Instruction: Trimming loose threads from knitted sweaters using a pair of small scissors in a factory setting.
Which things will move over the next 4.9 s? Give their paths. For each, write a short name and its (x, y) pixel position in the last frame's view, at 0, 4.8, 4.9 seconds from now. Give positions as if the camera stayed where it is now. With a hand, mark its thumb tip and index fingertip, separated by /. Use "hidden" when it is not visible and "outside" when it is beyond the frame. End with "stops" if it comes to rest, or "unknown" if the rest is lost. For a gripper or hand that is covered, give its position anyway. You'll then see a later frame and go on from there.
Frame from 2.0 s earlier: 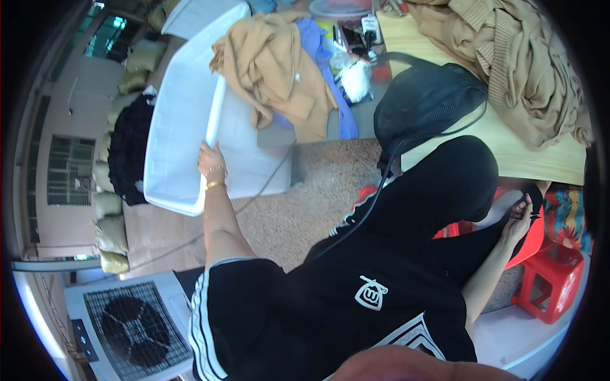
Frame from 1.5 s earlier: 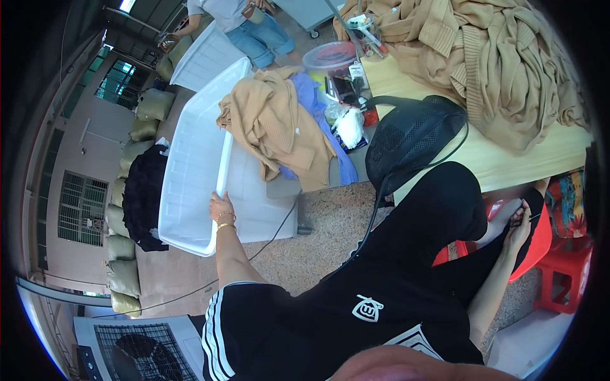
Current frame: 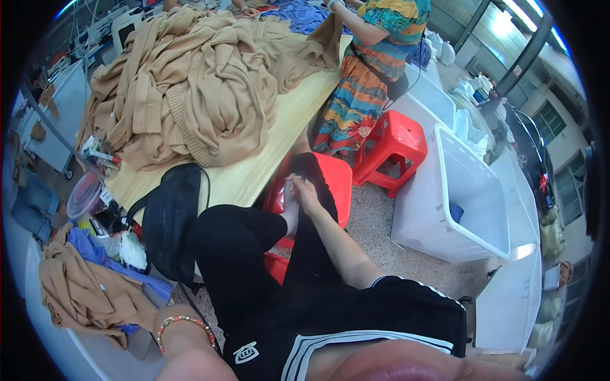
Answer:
small black thread scissors: (291, 181) (324, 157) (322, 159)
right hand: (297, 177)/(288, 179) (316, 159)/(310, 162) (316, 160)/(310, 163)

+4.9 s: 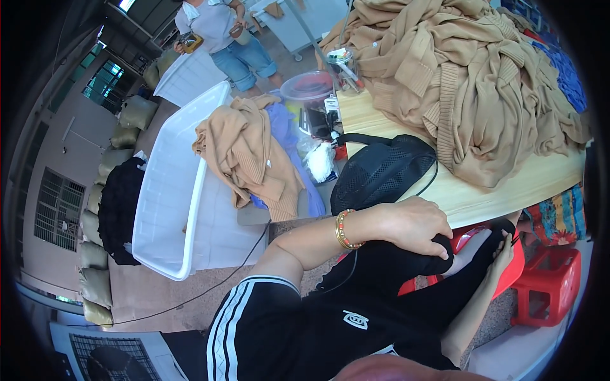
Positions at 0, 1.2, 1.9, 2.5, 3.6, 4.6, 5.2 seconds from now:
small black thread scissors: (515, 240) (497, 244) (500, 249) hidden hidden hidden (546, 186)
tan knitted sweater: hidden (426, 53) (526, 159) (495, 256) (511, 256) (479, 221) (488, 236)
left hand: (441, 257)/(445, 235) (428, 44)/(413, 19) (499, 219)/(519, 217) (419, 364)/(422, 363) (480, 125)/(486, 121) (409, 185)/(415, 182) (405, 189)/(412, 187)
right hand: (510, 235)/(505, 232) (494, 237)/(488, 234) (498, 240)/(492, 236) (535, 206)/(537, 193) (500, 344)/(513, 326) (526, 187)/(536, 181) (538, 182)/(547, 178)

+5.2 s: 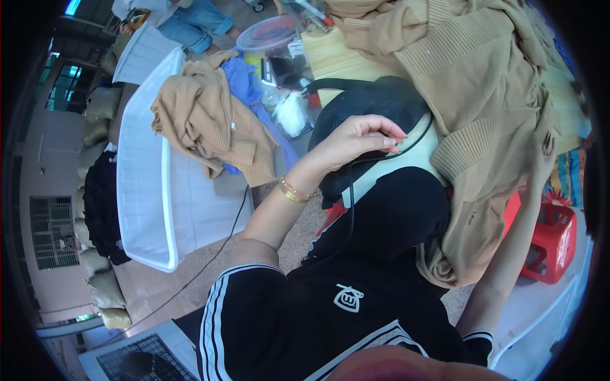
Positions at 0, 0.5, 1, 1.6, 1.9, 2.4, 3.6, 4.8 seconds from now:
tan knitted sweater: (486, 186) (485, 185) (512, 212) (510, 255) (491, 272) (456, 250) (456, 242) (453, 237)
left hand: (394, 143)/(403, 139) (397, 145)/(405, 144) (476, 139)/(482, 135) (469, 183)/(487, 174) (441, 236)/(452, 229) (480, 221)/(480, 208) (476, 220)/(471, 213) (473, 220)/(470, 215)
right hand: (540, 137)/(548, 134) (541, 145)/(538, 149) unknown

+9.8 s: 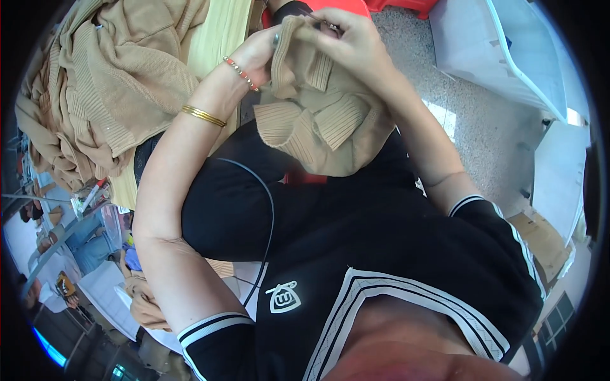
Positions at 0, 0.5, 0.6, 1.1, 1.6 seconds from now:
small black thread scissors: (332, 28) (365, 5) (363, 3) (341, 30) (343, 27)
tan knitted sweater: (319, 110) (336, 97) (334, 98) (330, 106) (328, 106)
left hand: (293, 20)/(307, 30) (302, 12)/(315, 11) (298, 12)/(313, 12) (309, 19)/(320, 24) (312, 21)/(324, 25)
right hand: (303, 38)/(305, 13) (342, 2)/(332, 6) (345, 5)/(348, 0) (349, 39)/(344, 7) (345, 38)/(344, 16)

